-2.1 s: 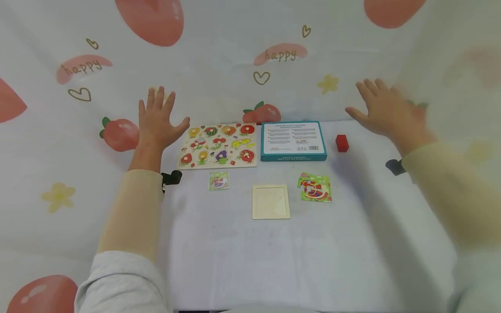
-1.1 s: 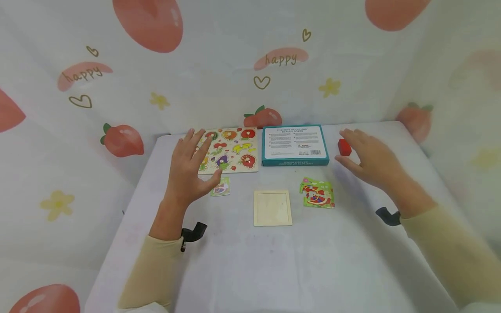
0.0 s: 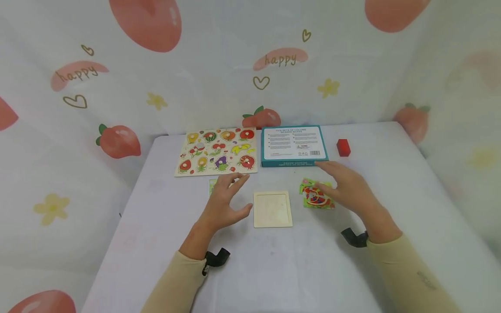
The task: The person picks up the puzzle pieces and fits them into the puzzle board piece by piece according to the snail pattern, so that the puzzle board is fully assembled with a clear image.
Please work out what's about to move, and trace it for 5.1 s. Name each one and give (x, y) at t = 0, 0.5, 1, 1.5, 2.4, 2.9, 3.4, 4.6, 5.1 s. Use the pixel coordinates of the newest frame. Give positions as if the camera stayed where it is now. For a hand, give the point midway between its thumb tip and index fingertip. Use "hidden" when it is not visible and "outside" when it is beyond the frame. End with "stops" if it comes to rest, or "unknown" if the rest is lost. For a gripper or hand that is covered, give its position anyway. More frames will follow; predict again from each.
green corner puzzle piece with pink flower: (307, 182) (307, 182) (307, 181) (307, 181) (308, 170) (299, 169) (281, 174) (260, 198) (261, 199)
left hand: (248, 191) (253, 202) (254, 209) stops
right hand: (315, 176) (312, 177) (309, 182) (306, 185) (309, 173) (301, 172) (283, 176) (261, 198) (262, 199)

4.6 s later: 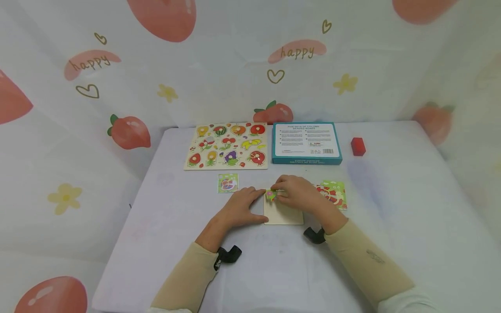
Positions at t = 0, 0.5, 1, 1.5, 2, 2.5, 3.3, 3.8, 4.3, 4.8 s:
right hand: (271, 196) (272, 197) (272, 198) (278, 192) (294, 184) (314, 176) (338, 176) (332, 185) (331, 186) (334, 180)

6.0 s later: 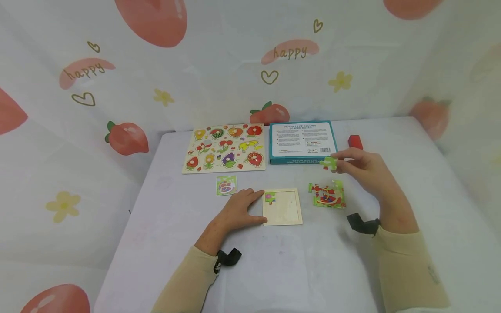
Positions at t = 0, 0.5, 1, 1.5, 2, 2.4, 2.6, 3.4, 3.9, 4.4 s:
green edge puzzle piece with red spots: (329, 163) (317, 165) (303, 168) (291, 177) (282, 186) (279, 193) stops
right hand: (332, 159) (320, 160) (304, 167) (291, 177) (280, 187) (279, 195) (279, 196) (279, 199) (280, 197) (289, 187)

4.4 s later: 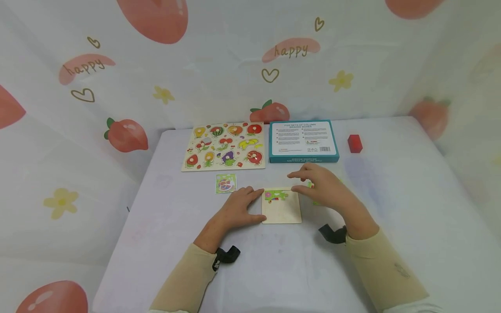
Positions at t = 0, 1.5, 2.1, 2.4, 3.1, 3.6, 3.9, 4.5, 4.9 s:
light green corner puzzle piece: (338, 184) (338, 184) (338, 184) (338, 184) (338, 184) (338, 184) (338, 183) (341, 178) (345, 171)
right hand: (289, 186) (346, 165) (354, 171) (351, 176) (344, 185) (338, 188) (338, 187) (341, 180) (345, 171)

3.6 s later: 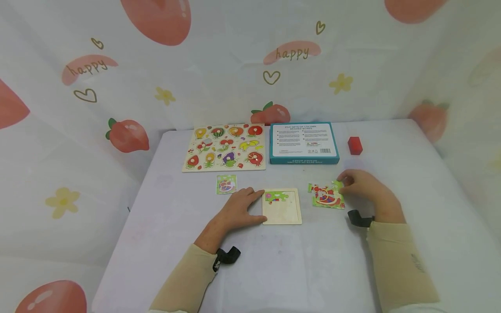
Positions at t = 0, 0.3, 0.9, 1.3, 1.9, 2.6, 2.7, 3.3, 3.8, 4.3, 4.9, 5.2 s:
light green corner puzzle piece: (338, 185) (338, 184) (341, 180) (345, 172) (344, 167) (319, 175) (316, 176) (296, 184) (291, 193) stops
right hand: (338, 189) (339, 188) (341, 181) (346, 173) (347, 168) (321, 178) (319, 179) (297, 187) (292, 194) (292, 198) (288, 200) (288, 201)

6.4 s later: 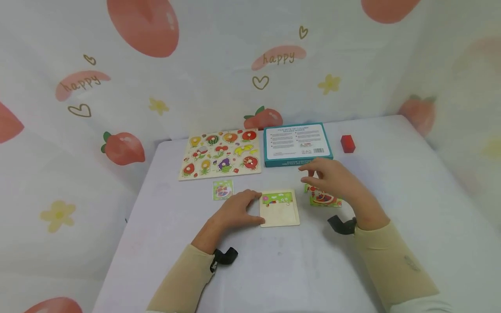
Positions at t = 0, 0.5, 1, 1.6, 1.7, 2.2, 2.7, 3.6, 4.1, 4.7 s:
green and red puzzle piece: (311, 189) (311, 189) (311, 189) (310, 188) (310, 187) (310, 189) (310, 187) (317, 163) (310, 157) (277, 178)
right hand: (299, 178) (316, 171) (317, 181) (309, 190) (309, 190) (310, 190) (309, 190) (318, 166) (312, 158) (278, 182)

